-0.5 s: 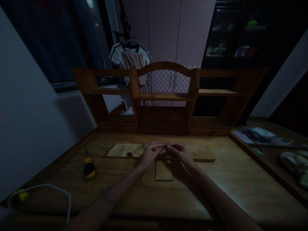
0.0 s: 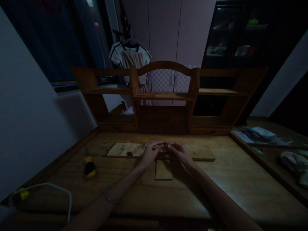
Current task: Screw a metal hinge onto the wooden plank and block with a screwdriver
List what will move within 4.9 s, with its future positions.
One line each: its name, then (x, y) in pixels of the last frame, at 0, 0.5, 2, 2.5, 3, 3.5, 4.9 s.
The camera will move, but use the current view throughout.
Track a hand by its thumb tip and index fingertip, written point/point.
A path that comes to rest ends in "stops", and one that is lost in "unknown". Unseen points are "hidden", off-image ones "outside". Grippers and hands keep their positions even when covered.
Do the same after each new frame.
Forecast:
small metal hinge: (166, 147) (167, 146) (167, 148) (166, 150) (164, 153) (163, 156) (161, 157)
left hand: (164, 145)/(165, 143) (164, 145)/(165, 144) (164, 146)/(164, 146) (167, 153)/(170, 151) (161, 144)/(161, 143) (163, 149)/(162, 148) (163, 152)/(162, 150)

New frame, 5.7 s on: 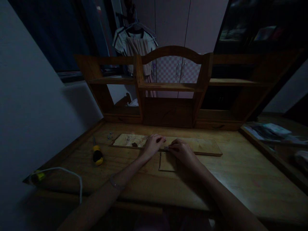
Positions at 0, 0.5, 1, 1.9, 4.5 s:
yellow and black screwdriver: (97, 153) (97, 153) (97, 153) (97, 153) (111, 108)
left hand: (165, 137)/(166, 141) (118, 125)/(118, 124) unknown
right hand: (170, 149)/(167, 149) (170, 149)/(168, 149) (169, 149)/(168, 149) (169, 149)/(168, 149) (117, 102)/(121, 104)

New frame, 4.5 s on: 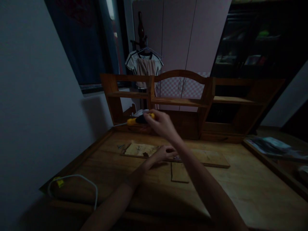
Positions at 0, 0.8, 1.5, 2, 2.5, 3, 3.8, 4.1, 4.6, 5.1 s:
yellow and black screwdriver: (136, 120) (189, 132) (185, 134) (183, 135) (180, 135) stops
left hand: (178, 154)/(177, 154) (178, 160)/(176, 158) (176, 159)/(175, 157) (176, 159)/(175, 157) (177, 159)/(174, 157) (174, 157)/(175, 157) (168, 151)/(173, 153) (171, 152)/(174, 153) (178, 163)/(176, 157) (177, 161)/(176, 156)
right hand: (143, 115)/(143, 117) (190, 121)/(190, 122) (184, 124)/(185, 126) (182, 125)/(184, 126) (178, 127)/(180, 126) (179, 124)/(175, 122) (176, 124)/(180, 124) (178, 126)/(174, 122) (179, 126)/(175, 119) (178, 124)/(174, 116)

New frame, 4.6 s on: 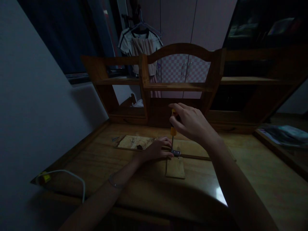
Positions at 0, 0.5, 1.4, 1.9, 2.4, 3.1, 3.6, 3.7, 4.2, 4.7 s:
right hand: (172, 116)/(169, 108) (170, 114)/(167, 104) (172, 115)/(168, 107) (172, 115)/(168, 105) (170, 114)/(170, 111) (168, 116)/(164, 108) (169, 116)/(168, 105) (169, 116)/(169, 104) (173, 114)/(169, 115) (176, 117)/(171, 113)

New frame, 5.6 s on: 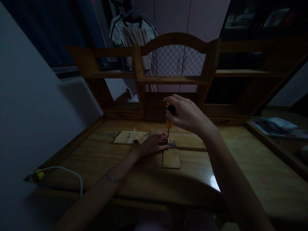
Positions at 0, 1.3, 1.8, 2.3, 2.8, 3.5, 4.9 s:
right hand: (168, 111)/(163, 101) (166, 110)/(162, 105) (167, 110)/(169, 108) (160, 107)/(172, 109) (166, 114)/(160, 108) (165, 112)/(163, 107) (171, 114)/(168, 110)

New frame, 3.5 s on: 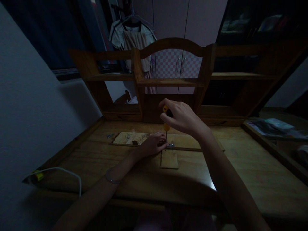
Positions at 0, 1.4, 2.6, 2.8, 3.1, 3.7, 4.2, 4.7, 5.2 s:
left hand: (167, 144)/(167, 144) (166, 144)/(165, 145) (163, 145)/(166, 144) (163, 144)/(165, 144) (163, 144)/(165, 144) (163, 143)/(165, 139) (163, 150)/(163, 134) stops
right hand: (163, 114)/(161, 108) (169, 115)/(166, 112) (165, 111)/(164, 111) (164, 108)/(167, 109) (165, 113)/(162, 111) (164, 112)/(167, 110) (163, 110)/(168, 106) (166, 110)/(163, 104) (169, 109)/(164, 100)

